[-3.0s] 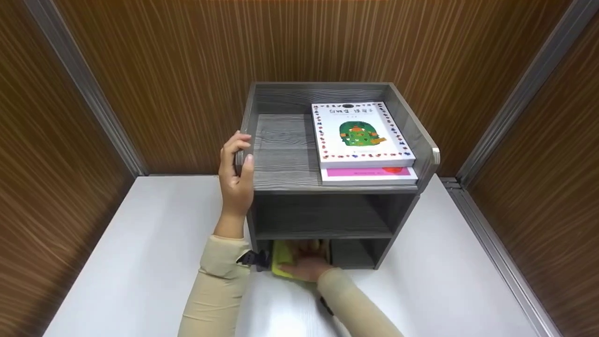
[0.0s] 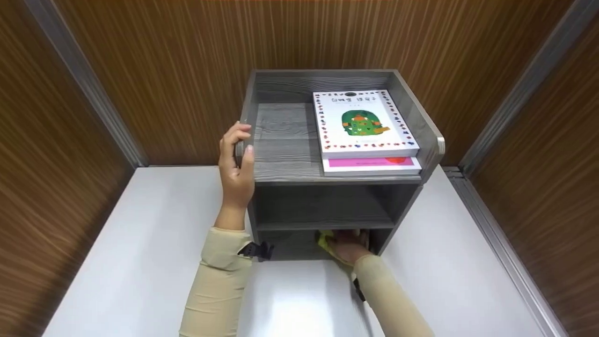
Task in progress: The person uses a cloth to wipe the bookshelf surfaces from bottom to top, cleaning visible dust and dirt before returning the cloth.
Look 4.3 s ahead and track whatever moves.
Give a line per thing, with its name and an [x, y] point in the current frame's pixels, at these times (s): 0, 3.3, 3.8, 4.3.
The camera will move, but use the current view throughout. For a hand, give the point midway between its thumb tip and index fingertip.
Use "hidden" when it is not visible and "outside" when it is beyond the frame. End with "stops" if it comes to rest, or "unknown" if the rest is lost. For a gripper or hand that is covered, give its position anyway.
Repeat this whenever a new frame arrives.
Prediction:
yellow-green cleaning cloth: [337, 244] hidden hidden [264, 252]

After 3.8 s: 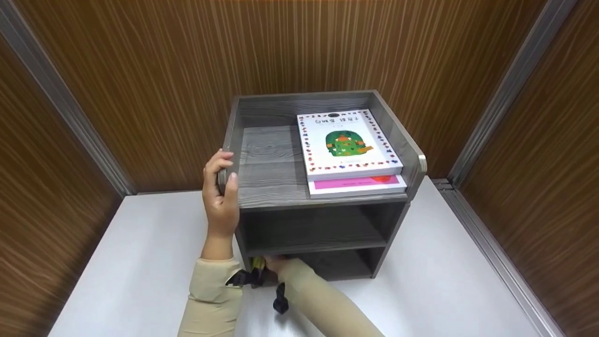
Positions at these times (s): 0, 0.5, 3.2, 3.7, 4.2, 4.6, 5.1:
yellow-green cleaning cloth: hidden [256, 279] hidden hidden hidden [259, 284] [292, 284]

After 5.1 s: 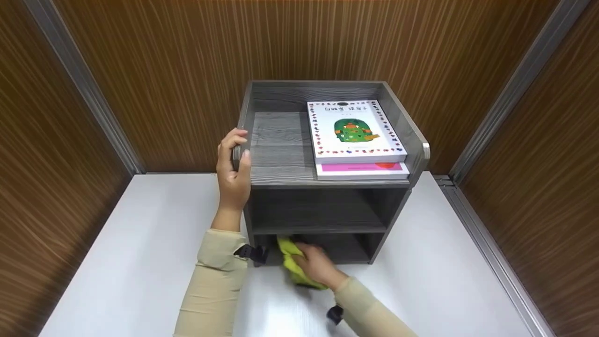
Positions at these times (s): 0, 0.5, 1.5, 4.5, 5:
yellow-green cleaning cloth: [295, 261] [307, 254] [314, 257] [367, 256] [366, 251]
left hand: [251, 147] [251, 147] [252, 146] [363, 231] unknown
right hand: [295, 249] [306, 246] [419, 128] [426, 142] [425, 143]

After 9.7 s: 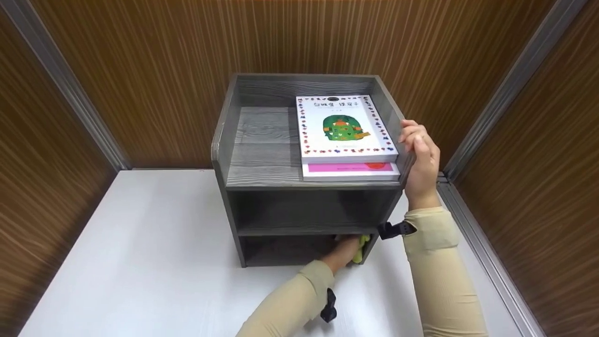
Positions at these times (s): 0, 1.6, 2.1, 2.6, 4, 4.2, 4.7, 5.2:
yellow-green cleaning cloth: hidden hidden hidden [361, 248] [334, 278] [316, 266] [278, 211] [274, 213]

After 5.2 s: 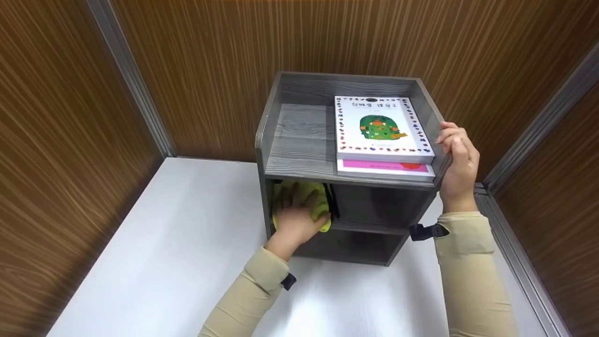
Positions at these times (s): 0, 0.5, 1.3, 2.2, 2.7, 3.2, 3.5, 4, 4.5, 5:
yellow-green cleaning cloth: [305, 205] [309, 205] [353, 208] [368, 209] [342, 206] [320, 204] [318, 204] [315, 201] [312, 202] [322, 197]
left hand: [328, 201] [336, 203] [383, 212] [391, 202] [360, 199] [334, 195] [330, 196] [323, 189] [322, 190] [327, 182]

